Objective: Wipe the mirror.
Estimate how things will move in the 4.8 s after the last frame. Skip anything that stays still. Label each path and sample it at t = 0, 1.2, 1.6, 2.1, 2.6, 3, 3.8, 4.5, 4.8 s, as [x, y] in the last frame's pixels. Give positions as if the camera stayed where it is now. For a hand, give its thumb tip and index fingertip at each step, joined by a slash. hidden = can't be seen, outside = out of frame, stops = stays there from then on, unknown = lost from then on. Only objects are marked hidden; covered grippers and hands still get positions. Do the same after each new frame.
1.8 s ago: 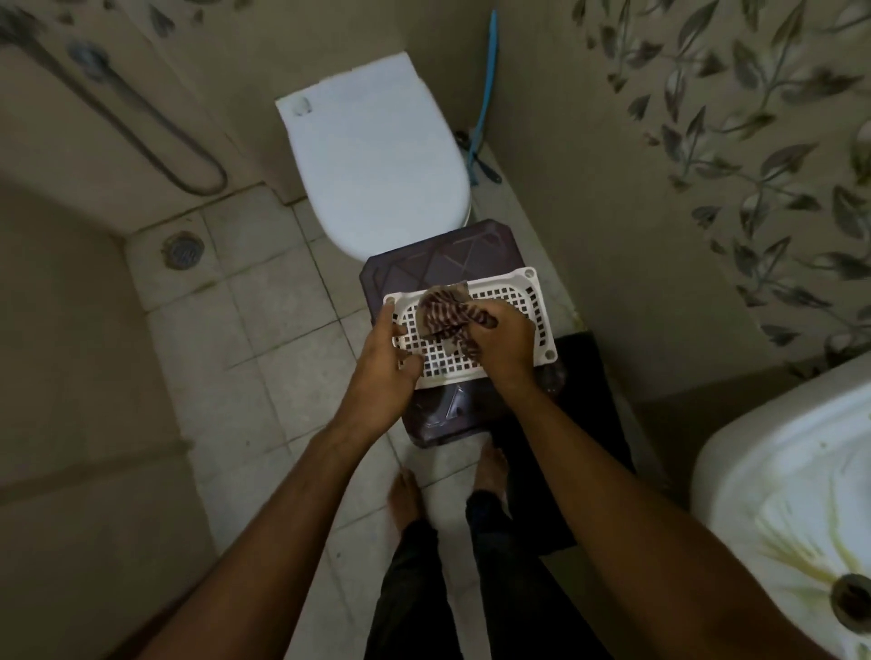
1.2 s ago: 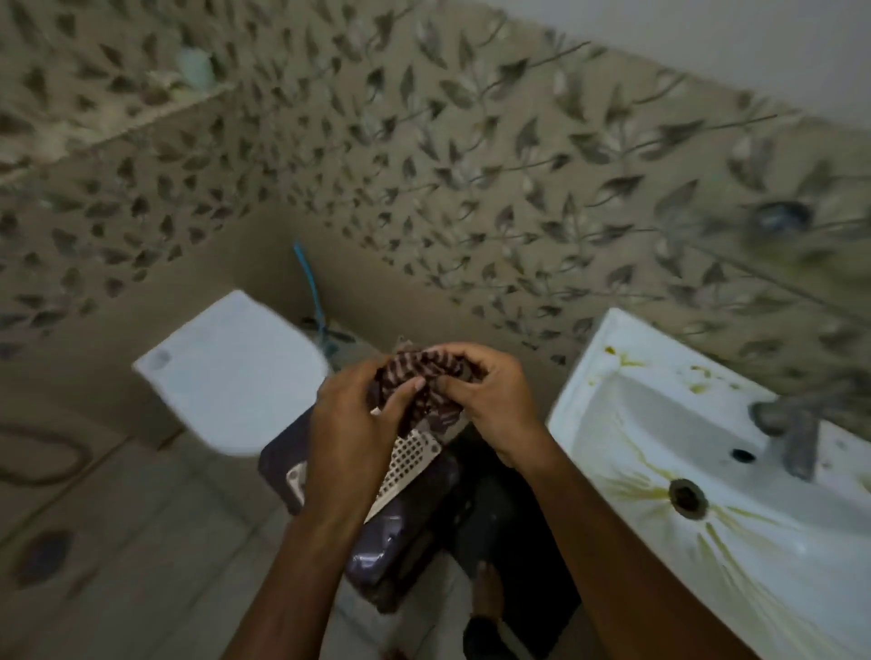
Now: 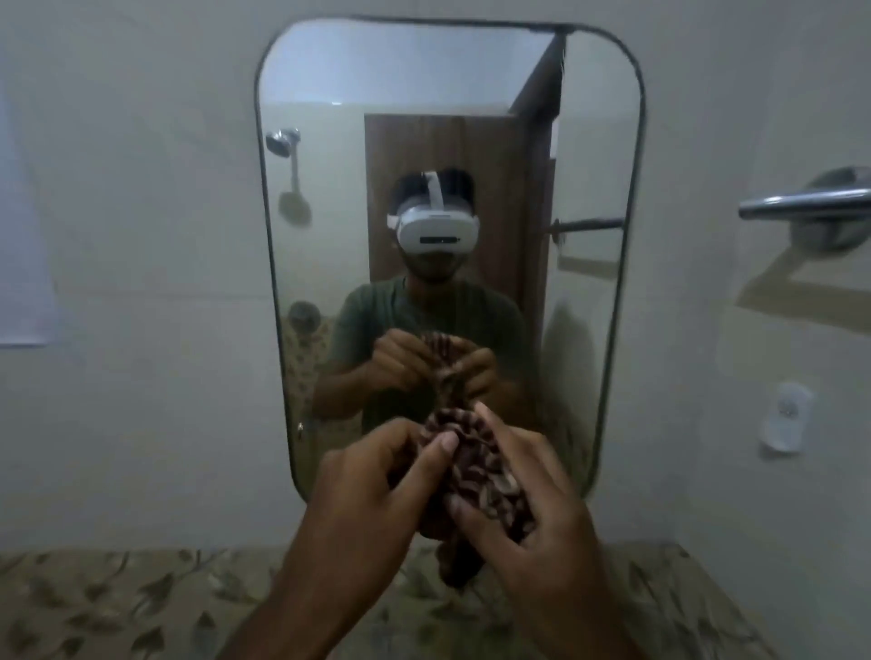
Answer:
maroon and beige checked rag: [470, 479] [452, 308] [395, 389] [415, 311] [463, 198] [445, 130] [288, 157] [293, 188] [311, 395]
left hand: [448, 437]/[448, 468] [331, 391]/[338, 355] [328, 387]/[328, 346] [337, 379]/[323, 303] [340, 371]/[325, 282] [357, 371]/[331, 278] [301, 353]/[272, 270] [254, 330]/[199, 249] [245, 351]/[212, 270]
right hand: [450, 495]/[481, 401] [440, 316]/[481, 278] [387, 411]/[397, 361] [406, 328]/[432, 278] [448, 202]/[487, 160] [430, 133]/[467, 84] [294, 166]/[280, 109] [297, 212]/[290, 145] [309, 396]/[298, 369]

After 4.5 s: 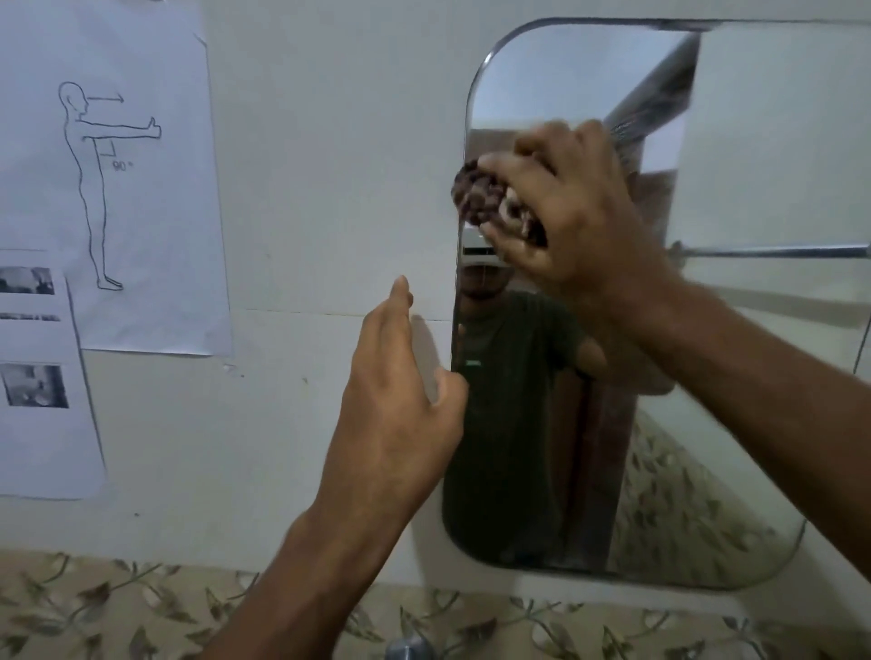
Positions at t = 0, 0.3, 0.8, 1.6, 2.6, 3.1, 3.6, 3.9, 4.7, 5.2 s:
maroon and beige checked rag: [493, 201] [486, 430] [466, 485] [495, 538] [611, 527] [670, 521] [720, 479] [768, 433] [604, 345] [592, 299]
left hand: [456, 359]/[408, 267] [440, 381]/[414, 290] [423, 412]/[424, 354] [438, 467]/[477, 438] [573, 541]/[601, 466] [637, 559]/[679, 487] [699, 562]/[745, 501] [735, 525]/[779, 474] [634, 411]/[649, 357] [588, 398]/[610, 345]
right hand: [492, 228]/[498, 154] [486, 432]/[469, 399] [486, 479]/[463, 446] [509, 531]/[487, 505] [610, 538]/[632, 506] [660, 531]/[695, 497] [714, 487]/[743, 452] [756, 443]/[793, 401] [612, 361]/[606, 306] [592, 323]/[596, 257]

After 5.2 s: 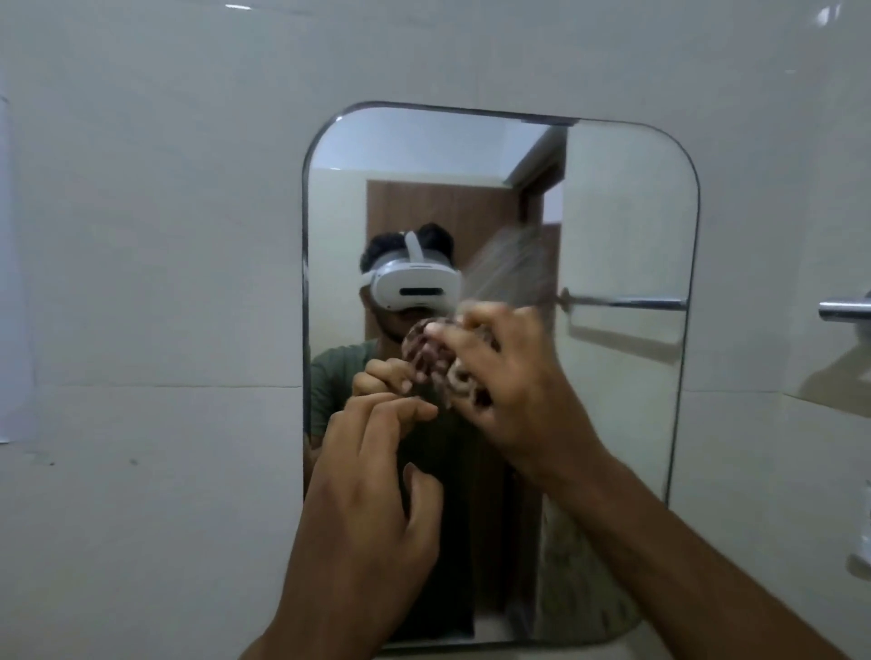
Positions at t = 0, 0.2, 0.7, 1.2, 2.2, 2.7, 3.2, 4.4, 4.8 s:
maroon and beige checked rag: [441, 359] [472, 295] [550, 179] [495, 162] [577, 235] [522, 324] [600, 375] [614, 386] [489, 359]
left hand: [422, 467]/[440, 409] [423, 432]/[437, 373] [415, 397]/[427, 343] [411, 398]/[423, 361] [503, 435]/[528, 395] [506, 451]/[530, 408] [549, 457]/[561, 412] [532, 471]/[549, 420] [426, 462]/[441, 412]
right hand: [444, 382]/[441, 319] [465, 316]/[478, 252] [541, 171]/[570, 128] [487, 157]/[518, 109] [567, 220]/[600, 188] [512, 336]/[536, 285] [594, 373]/[625, 337] [606, 379]/[635, 341] [482, 370]/[502, 320]

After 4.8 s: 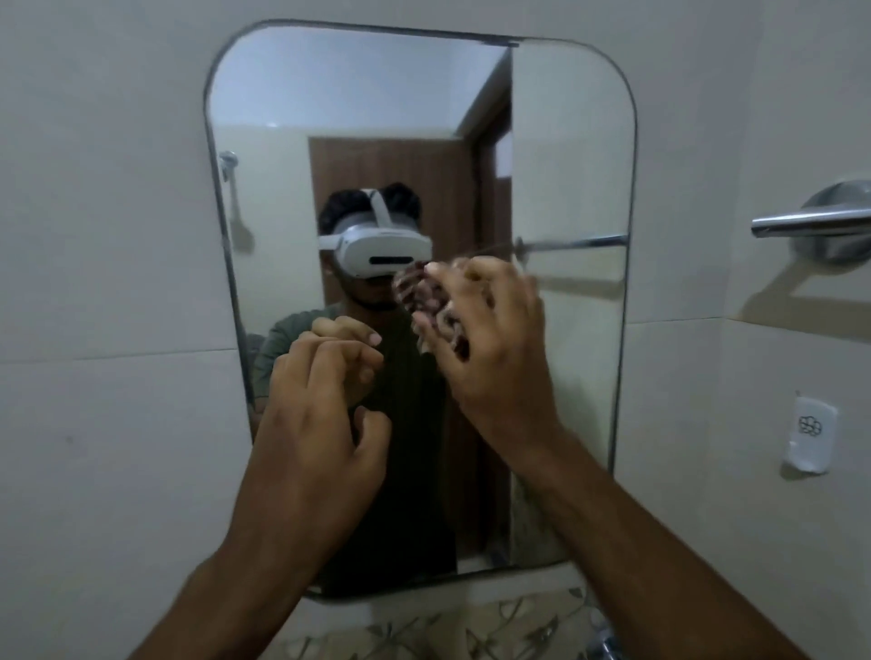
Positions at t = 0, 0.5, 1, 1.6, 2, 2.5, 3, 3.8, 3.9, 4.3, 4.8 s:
maroon and beige checked rag: [433, 305] [345, 332] [290, 264] [235, 134] [250, 253] [258, 357] [268, 473] [298, 478] [285, 522] [325, 485] [458, 551]
left hand: [372, 411]/[381, 360] [301, 410]/[302, 362] [248, 385]/[225, 322] [254, 397]/[204, 341] [215, 409]/[187, 344] [211, 413]/[185, 347] [201, 453]/[191, 403] [225, 553]/[216, 506] [229, 557]/[219, 511] [241, 572]/[233, 518] [286, 636]/[287, 574]
right hand: [427, 317]/[444, 264] [362, 348]/[347, 291] [302, 283]/[281, 215] [231, 154]/[218, 88] [259, 266]/[234, 202] [277, 370]/[241, 320] [288, 478]/[261, 432] [316, 489]/[298, 443] [306, 537]/[287, 494] [342, 496]/[330, 450] [461, 558]/[471, 526]

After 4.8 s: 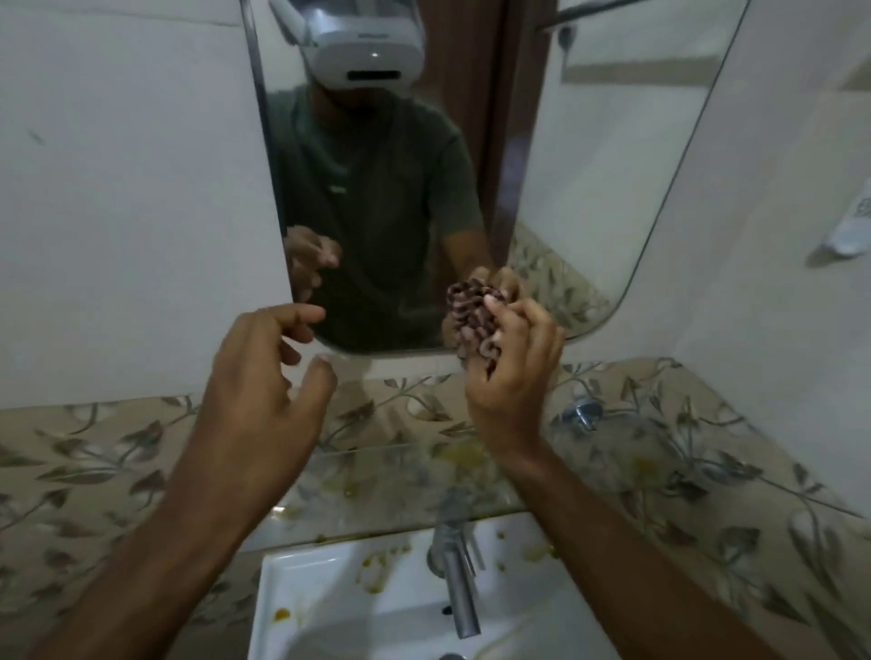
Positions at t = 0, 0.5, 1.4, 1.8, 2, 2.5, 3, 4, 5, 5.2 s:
maroon and beige checked rag: [478, 320] [570, 306] [606, 261] [642, 166] [636, 185] outside outside outside outside outside
left hand: [329, 357]/[323, 308] [484, 342]/[486, 293] [574, 312]/[609, 243] [620, 210]/[647, 143] [643, 125]/[665, 60] outside outside outside outside outside
right hand: [480, 326]/[493, 299] [566, 304]/[594, 292] [606, 257]/[633, 237] [638, 158]/[682, 123] [628, 188]/[675, 140] outside outside outside outside outside

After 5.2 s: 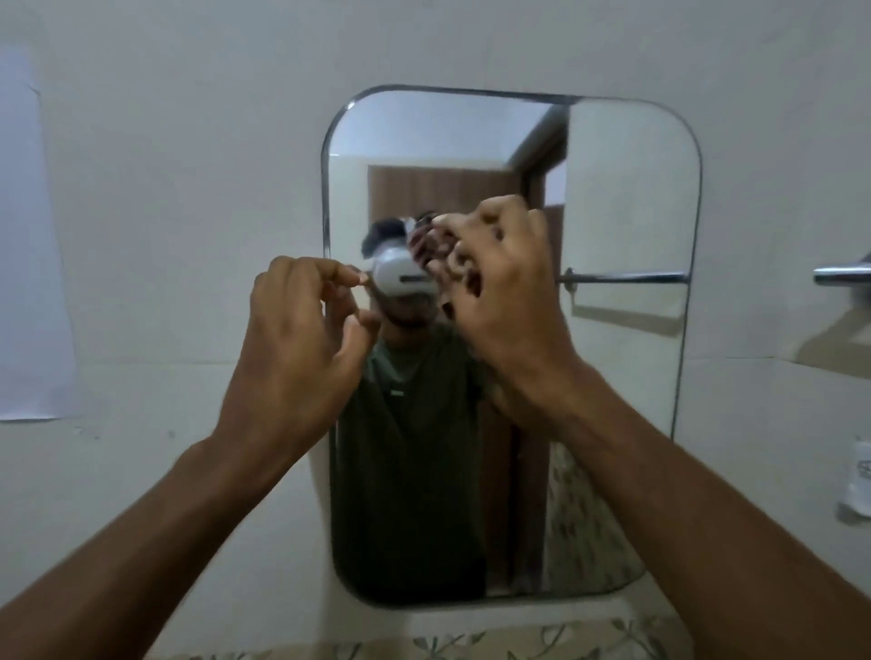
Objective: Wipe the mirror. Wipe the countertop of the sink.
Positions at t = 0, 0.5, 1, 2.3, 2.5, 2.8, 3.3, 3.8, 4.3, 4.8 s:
maroon and beige checked rag: [444, 253] [476, 338] [418, 373] [354, 381] [349, 518] [371, 524] outside outside outside outside
left hand: [365, 313]/[355, 281] [408, 334]/[397, 302] [369, 381]/[358, 346] [295, 449]/[286, 411] [281, 530]/[271, 482] [292, 610]/[292, 552] outside outside outside outside
right hand: [443, 267]/[451, 218] [480, 352]/[485, 303] [434, 392]/[422, 338] [370, 397]/[364, 347] [368, 531]/[346, 488] [375, 551]/[370, 491] outside outside outside outside

